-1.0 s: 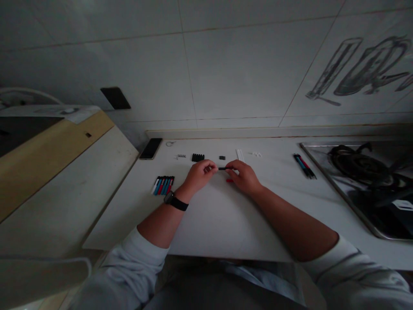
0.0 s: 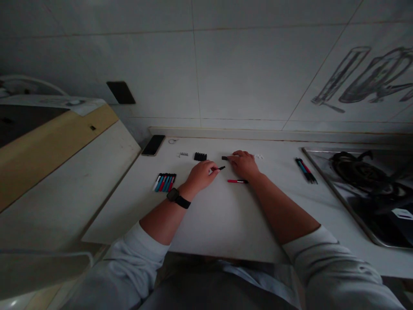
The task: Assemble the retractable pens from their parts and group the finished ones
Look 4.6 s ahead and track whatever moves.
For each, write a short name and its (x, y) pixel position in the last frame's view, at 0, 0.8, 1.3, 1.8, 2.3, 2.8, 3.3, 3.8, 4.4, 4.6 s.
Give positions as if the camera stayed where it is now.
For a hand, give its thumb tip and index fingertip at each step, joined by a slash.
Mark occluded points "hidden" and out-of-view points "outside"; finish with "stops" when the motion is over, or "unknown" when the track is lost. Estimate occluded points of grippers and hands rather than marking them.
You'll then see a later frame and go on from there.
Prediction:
thin white ink refill: hidden hidden hidden hidden hidden hidden (243, 158) (244, 159) (244, 167) (241, 170)
right hand: (232, 162)/(227, 158) (232, 164)/(230, 164) (229, 168)/(228, 169) (234, 166)/(233, 165) (230, 165)/(232, 164) (228, 168)/(226, 166) (251, 159)/(248, 157) (250, 165)/(247, 163) (248, 171)/(246, 172) (244, 173)/(242, 173)

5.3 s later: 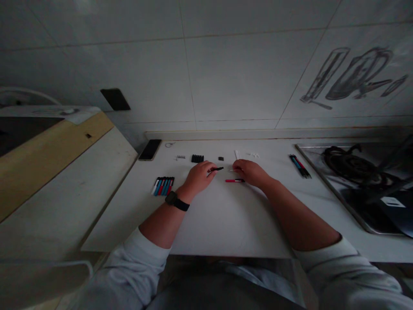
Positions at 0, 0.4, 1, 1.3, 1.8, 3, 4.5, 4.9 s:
red pen barrel: (231, 181) (231, 181) (231, 181) (231, 181) (231, 181) (236, 159) (228, 167) (228, 166)
right hand: (236, 170)/(233, 171) (232, 168)/(229, 170) (230, 169)/(228, 171) (228, 171)/(223, 169) (236, 161)/(234, 163) (236, 161)/(234, 162) (229, 168)/(227, 168) (230, 166)/(228, 167)

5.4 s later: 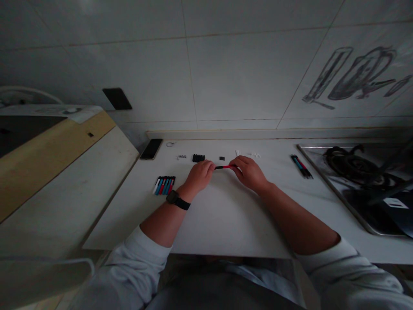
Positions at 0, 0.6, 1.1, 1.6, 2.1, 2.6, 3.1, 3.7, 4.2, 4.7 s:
black pen grip section: (219, 167) (218, 166) (220, 167) (220, 168) (220, 167) (244, 169) (246, 169) (251, 164) (303, 152) (298, 167)
red pen barrel: (229, 166) (229, 166) (229, 166) (229, 167) (229, 161) (246, 158) (247, 157) (253, 153) (311, 141) (297, 158)
left hand: (215, 167)/(215, 170) (216, 168)/(215, 166) (216, 168)/(215, 169) (216, 169)/(217, 170) (218, 171)/(218, 171) (222, 177)/(220, 182) (219, 177)/(219, 181) stops
right hand: (231, 167)/(229, 167) (231, 166)/(229, 167) (231, 167)/(229, 167) (230, 168)/(227, 168) (233, 162)/(234, 162) (247, 151)/(250, 146) (249, 149)/(252, 145) (254, 147)/(258, 142) (314, 135)/(323, 130) (296, 151)/(298, 150)

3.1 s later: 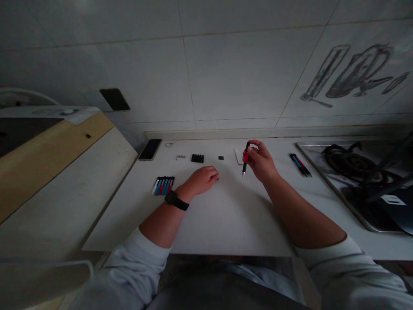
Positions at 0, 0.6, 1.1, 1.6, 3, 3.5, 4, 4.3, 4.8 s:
black pen grip section: (245, 168) (250, 164) (302, 150) (297, 165) hidden hidden hidden hidden hidden
red pen barrel: (246, 157) (252, 153) (309, 140) (296, 156) hidden hidden hidden hidden (297, 164)
left hand: (218, 177)/(218, 181) (219, 178)/(217, 181) (219, 178)/(218, 181) (218, 179)/(219, 181) (219, 180)/(219, 181) (219, 180)/(219, 181) (218, 179)/(219, 181) (219, 179)/(219, 181) (201, 164)/(200, 164)
right hand: (248, 149)/(250, 144) (253, 146)/(256, 141) (312, 134)/(321, 128) (294, 150)/(296, 148) (291, 158)/(293, 158) (292, 158)/(293, 156) (296, 153)/(297, 151) (293, 143)/(293, 140) (220, 172)/(220, 172)

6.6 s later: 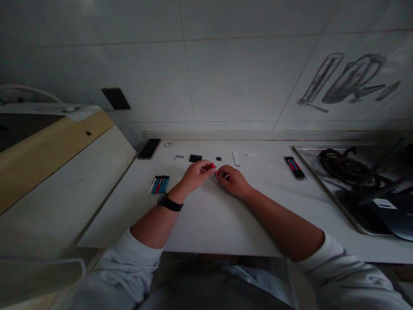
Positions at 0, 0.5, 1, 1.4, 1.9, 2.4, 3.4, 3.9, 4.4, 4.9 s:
red pen barrel: (211, 167) (209, 168) (208, 167) (209, 169) (210, 170) (210, 170) (214, 173) stops
small white pen plunger: hidden hidden hidden (256, 156) hidden hidden (237, 172) (230, 170) (223, 171) (221, 170)
left hand: (214, 170)/(214, 168) (212, 164)/(209, 167) (211, 163)/(209, 166) (214, 165)/(211, 168) (214, 166)/(211, 168) (214, 167)/(211, 169) (216, 174)/(216, 174) (218, 176)/(218, 177) (220, 179)/(219, 178) (220, 176)/(219, 174)
right hand: (218, 178)/(217, 177) (218, 178)/(217, 179) (262, 155)/(260, 152) (258, 158)/(256, 154) (260, 158)/(259, 157) (264, 158)/(264, 159) (238, 172)/(239, 172) (234, 173)/(231, 173) (224, 170)/(226, 170) (223, 171)/(222, 166)

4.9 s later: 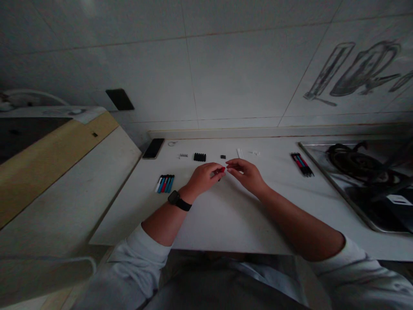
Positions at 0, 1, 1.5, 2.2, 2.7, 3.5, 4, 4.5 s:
red pen barrel: (221, 171) (229, 176) (233, 186) stops
silver pen tip: (179, 158) (179, 158) hidden hidden hidden hidden (217, 169) (218, 166)
black pen grip section: (205, 158) (205, 158) (205, 158) (205, 158) (205, 158) (215, 154) (230, 165) (227, 165)
left hand: (225, 174)/(224, 172) (220, 170)/(221, 168) (181, 161)/(178, 154) (191, 165)/(192, 165) (197, 167)/(199, 167) (201, 165)/(203, 165) (217, 172)/(217, 170) (216, 168)/(216, 167)
right hand: (228, 169)/(226, 164) (230, 179)/(229, 180) (235, 187)/(236, 187) (232, 175)/(229, 170) (215, 166)/(210, 157) (217, 156)/(215, 154) (233, 168)/(226, 164) (229, 167)/(225, 164)

